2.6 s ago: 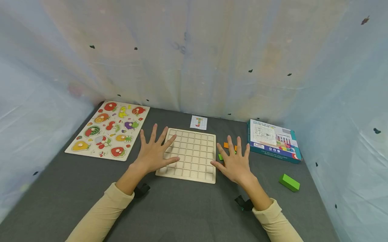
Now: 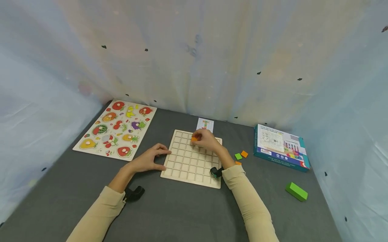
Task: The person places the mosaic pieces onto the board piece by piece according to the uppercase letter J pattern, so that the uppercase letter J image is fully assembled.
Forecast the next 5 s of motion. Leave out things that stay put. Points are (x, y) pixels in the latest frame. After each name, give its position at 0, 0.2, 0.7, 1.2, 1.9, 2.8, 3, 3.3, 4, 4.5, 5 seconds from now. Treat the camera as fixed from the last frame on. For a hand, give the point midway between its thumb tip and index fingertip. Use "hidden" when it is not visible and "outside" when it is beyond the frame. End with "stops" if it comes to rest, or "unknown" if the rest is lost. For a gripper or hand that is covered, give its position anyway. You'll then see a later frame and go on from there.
right hand: (189, 141) (186, 141) (185, 142) (185, 142) (186, 141) (239, 152) (241, 153) (240, 152) (241, 154) (240, 157) (241, 158)

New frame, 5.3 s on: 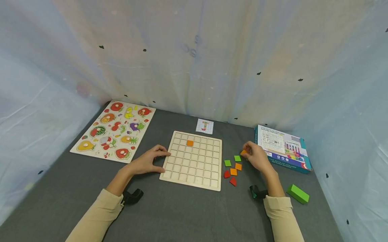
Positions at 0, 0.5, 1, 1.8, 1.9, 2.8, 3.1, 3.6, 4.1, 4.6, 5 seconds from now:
orange square mosaic tile: (244, 153) (208, 143) (203, 144) stops
right hand: (239, 153) (205, 141) (200, 144) (200, 144) (200, 145) (199, 146) (204, 143) (234, 157) stops

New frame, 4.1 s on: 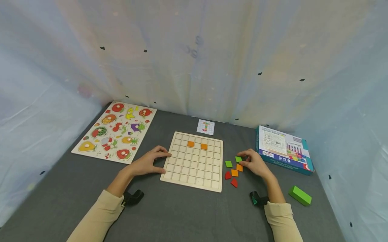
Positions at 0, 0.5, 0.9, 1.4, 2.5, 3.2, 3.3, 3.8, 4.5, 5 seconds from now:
green square mosaic tile: (238, 159) (239, 160) (239, 160) (236, 157) (197, 145) stops
right hand: (237, 160) (237, 160) (238, 159) (232, 155) (195, 143) (194, 145) (194, 145) (194, 145) (195, 145) (226, 154)

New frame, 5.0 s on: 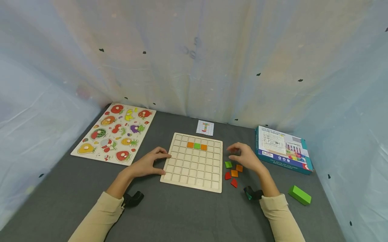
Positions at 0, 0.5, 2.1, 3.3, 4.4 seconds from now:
orange square mosaic tile: (239, 168) (239, 168) (241, 167) (196, 151) (196, 152)
right hand: (226, 154) (238, 168) (238, 169) (193, 150) (193, 151)

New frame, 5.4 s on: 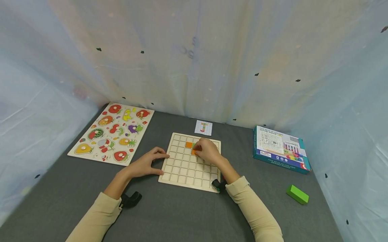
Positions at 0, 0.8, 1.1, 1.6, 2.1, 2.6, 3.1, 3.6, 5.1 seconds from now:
right hand: (191, 152) (226, 159) (233, 171) (231, 173) (231, 173) (230, 173) (230, 172) (225, 165) (224, 166)

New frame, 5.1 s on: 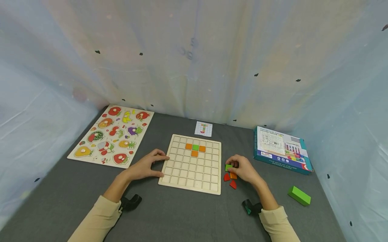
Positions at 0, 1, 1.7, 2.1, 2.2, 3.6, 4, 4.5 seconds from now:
green square mosaic tile: (229, 167) (193, 159) stops
right hand: (225, 168) (189, 159) stops

